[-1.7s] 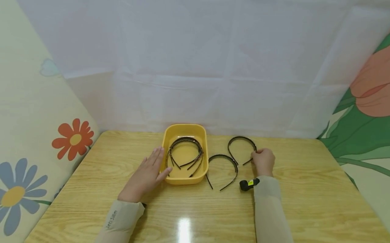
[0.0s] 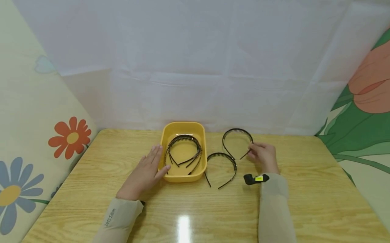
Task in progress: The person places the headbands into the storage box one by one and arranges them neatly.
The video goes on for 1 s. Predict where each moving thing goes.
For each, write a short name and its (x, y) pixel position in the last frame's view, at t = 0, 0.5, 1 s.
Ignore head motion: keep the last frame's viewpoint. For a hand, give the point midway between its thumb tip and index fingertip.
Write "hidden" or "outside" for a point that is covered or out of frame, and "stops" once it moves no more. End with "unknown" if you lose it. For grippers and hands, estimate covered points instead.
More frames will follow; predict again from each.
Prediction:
black toothed headband: (237, 140) (231, 137) (224, 134)
right hand: (238, 143) (232, 139) (226, 137)

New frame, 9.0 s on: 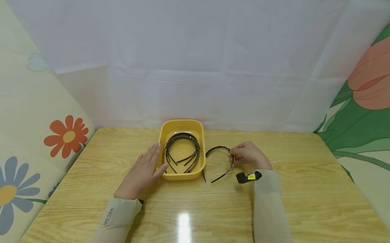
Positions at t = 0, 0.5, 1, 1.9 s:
black toothed headband: (219, 159) (220, 155) (223, 144) (223, 128)
right hand: (217, 153) (220, 149) (226, 140) (226, 129)

